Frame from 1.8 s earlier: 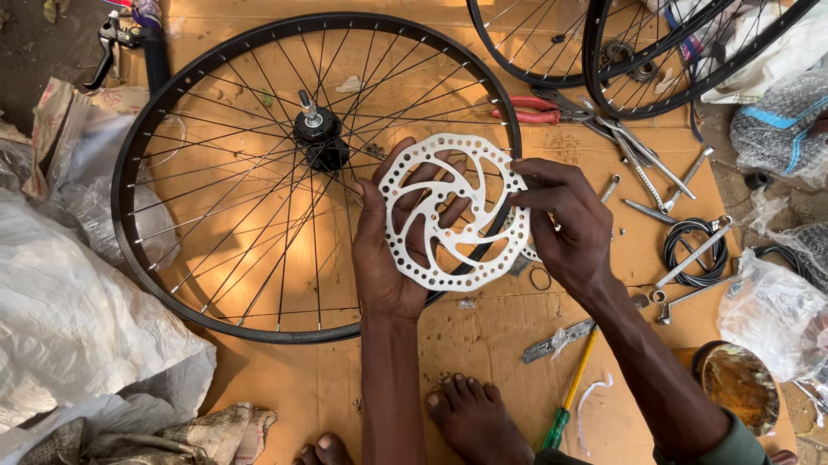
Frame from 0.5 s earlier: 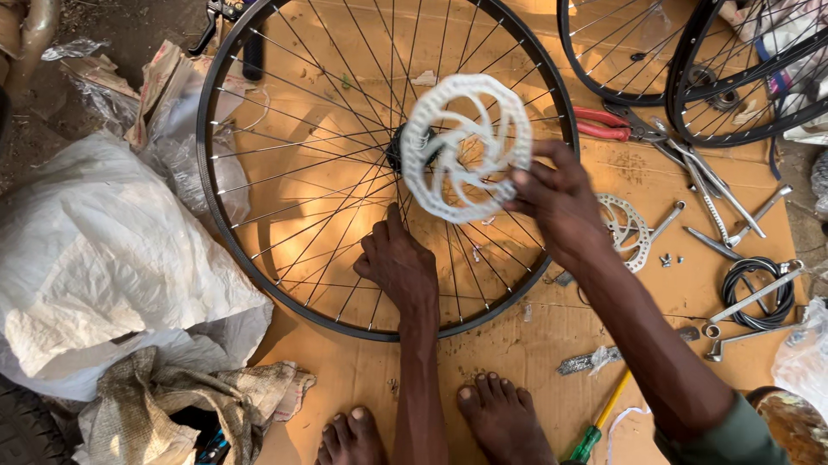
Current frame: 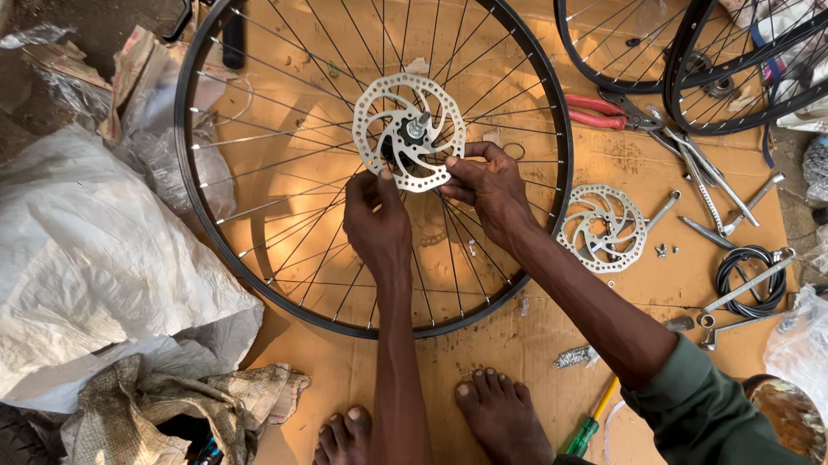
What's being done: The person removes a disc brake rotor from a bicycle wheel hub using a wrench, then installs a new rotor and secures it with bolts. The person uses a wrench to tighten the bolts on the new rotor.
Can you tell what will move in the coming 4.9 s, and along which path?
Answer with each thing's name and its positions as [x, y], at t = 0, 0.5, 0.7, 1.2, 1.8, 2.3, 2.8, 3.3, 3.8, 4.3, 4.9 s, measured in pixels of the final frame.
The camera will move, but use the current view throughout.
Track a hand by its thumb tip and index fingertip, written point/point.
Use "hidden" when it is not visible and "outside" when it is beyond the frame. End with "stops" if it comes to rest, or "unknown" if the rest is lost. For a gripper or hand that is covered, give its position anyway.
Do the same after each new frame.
silver disc brake rotor: [409, 132] [409, 133] [402, 140] [401, 139] [407, 141] [396, 144] [402, 143] [407, 137] [398, 138] stops
left hand: [384, 170]/[382, 176] [386, 169]/[390, 187] [378, 173]/[386, 195] [386, 180]/[394, 180] [389, 183]/[400, 193] [374, 146]/[337, 140] [382, 133]/[347, 149] [385, 142]/[367, 166] [360, 147]/[346, 148] stops
right hand: [452, 159]/[459, 152] [565, 202]/[562, 192] [673, 242]/[678, 227] [654, 258]/[654, 254] [563, 177]/[560, 173] [520, 200]/[512, 200] [498, 183]/[494, 182] [468, 150]/[468, 150] [450, 138]/[449, 144] [448, 135]/[448, 141] [454, 128]/[454, 121]

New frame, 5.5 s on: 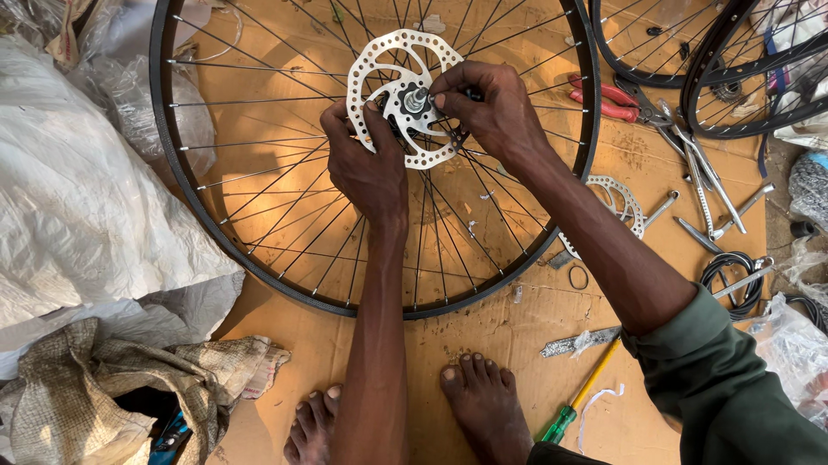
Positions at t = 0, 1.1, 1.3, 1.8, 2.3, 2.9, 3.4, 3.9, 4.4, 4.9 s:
left hand: [367, 105]/[357, 110] [365, 106]/[355, 111] [365, 105]/[354, 107] [364, 106]/[353, 108] [366, 106]/[354, 107] [386, 105]/[348, 96] [388, 105]/[351, 97] [387, 107]/[352, 106] stops

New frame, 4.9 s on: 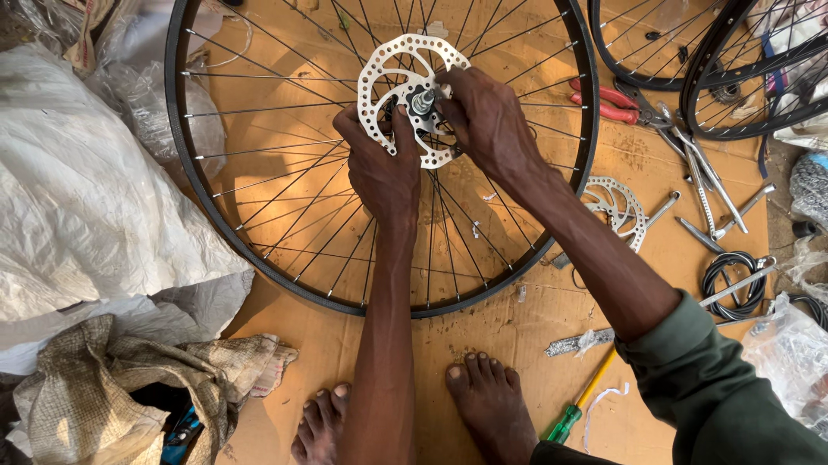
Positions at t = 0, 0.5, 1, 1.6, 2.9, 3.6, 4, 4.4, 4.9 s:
left hand: [399, 109]/[368, 111] [359, 144]/[368, 148] [353, 141]/[366, 164] [388, 129]/[389, 160] [387, 129]/[389, 157] [383, 116]/[391, 167] [385, 117]/[400, 160] [386, 145]/[425, 137] [402, 154]/[448, 142]
right hand: [443, 101]/[447, 99] [468, 131]/[462, 123] [448, 120]/[452, 115] [447, 117]/[440, 109] [434, 123]/[443, 120] [430, 118]/[442, 115] [428, 119]/[446, 116] [440, 172]/[444, 165] [461, 202]/[461, 190]

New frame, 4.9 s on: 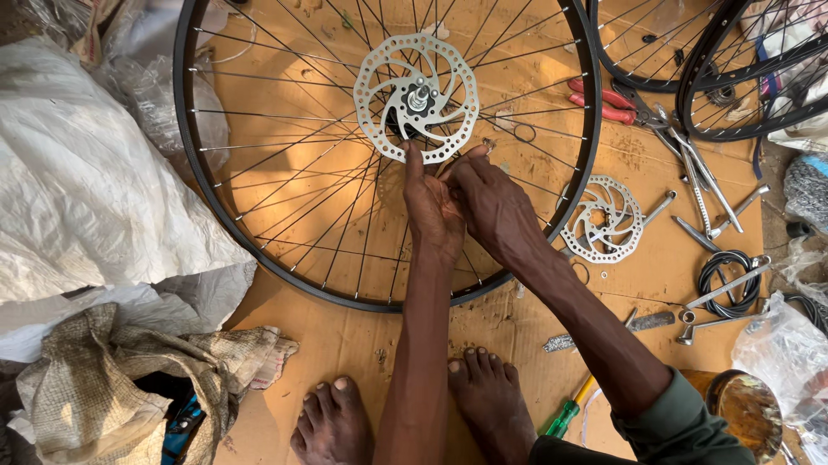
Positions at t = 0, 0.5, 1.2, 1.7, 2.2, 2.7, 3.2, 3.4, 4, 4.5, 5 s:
few small steel bolts: [446, 185] [454, 185] [456, 185] [457, 183] [459, 182] [461, 182] [463, 181] [464, 181] [464, 180] hidden hidden
left hand: [404, 146]/[448, 136] [407, 150]/[441, 143] [407, 152]/[432, 152] [410, 149]/[432, 151] [417, 144]/[440, 142] [420, 142]/[442, 141] [420, 142]/[439, 142] [422, 142]/[439, 141] [408, 145]/[451, 140] [395, 150]/[456, 133] [401, 152]/[443, 136]
right hand: [461, 195]/[461, 183] [461, 115]/[452, 109] [446, 114]/[443, 105] [448, 112]/[445, 101] [451, 110]/[447, 99] [454, 111]/[457, 95] [445, 102]/[456, 98] [443, 102]/[457, 104] [449, 104]/[459, 106] [459, 137]/[472, 135] [472, 181]/[473, 171]

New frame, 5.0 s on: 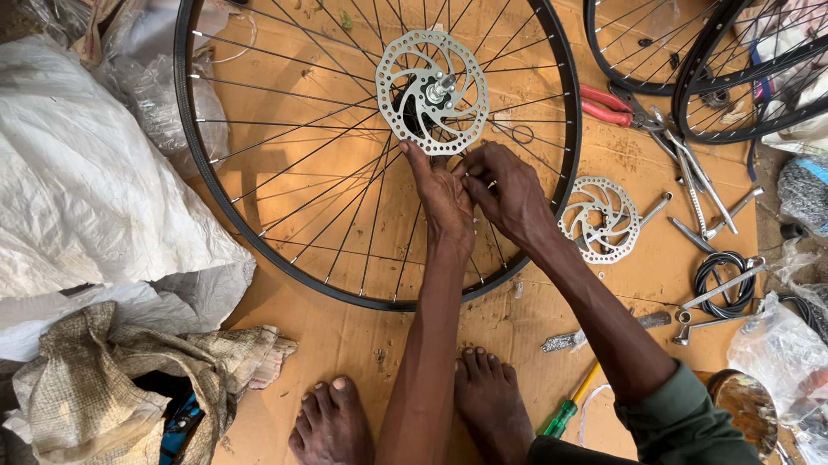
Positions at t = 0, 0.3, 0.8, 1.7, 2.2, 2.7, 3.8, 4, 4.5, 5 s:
clear plastic bag: [779, 350] [779, 350] [779, 350] [779, 350] [779, 350] [779, 350] [779, 350] [779, 350] [790, 356] outside
left hand: [401, 151]/[443, 135] [400, 145]/[444, 129] [401, 150]/[453, 129] [403, 149]/[440, 132] [410, 146]/[444, 127] [419, 161]/[440, 143] [429, 164]/[393, 148] [432, 161]/[396, 144] [428, 171]/[398, 149] [453, 164]/[426, 157]
right hand: [472, 180]/[473, 170] [474, 176]/[472, 168] [478, 137]/[479, 129] [441, 114]/[437, 103] [433, 108]/[440, 101] [431, 107]/[443, 111] [450, 132]/[470, 112] [616, 209]/[632, 197] [760, 356]/[812, 372] outside

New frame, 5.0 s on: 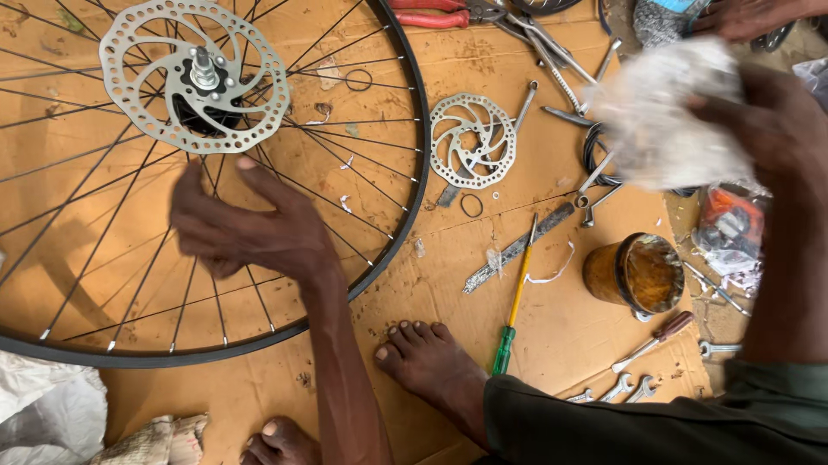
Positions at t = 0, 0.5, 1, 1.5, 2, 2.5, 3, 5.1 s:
clear plastic bag: [670, 116] [418, 165] [411, 172] [417, 193] [446, 189] [445, 207] [433, 199] hidden
left hand: [250, 162]/[217, 166] [362, 154]/[391, 153] [343, 154]/[372, 139] [334, 158]/[346, 150] [402, 114]/[399, 109] [389, 89]/[371, 115] [392, 121]/[406, 117] outside
right hand: [682, 116]/[715, 112] [460, 125]/[465, 110] [449, 149]/[444, 144] [440, 175]/[430, 167] [456, 132]/[415, 116] [448, 108]/[389, 87] [423, 144]/[396, 141] [478, 158]/[441, 121]

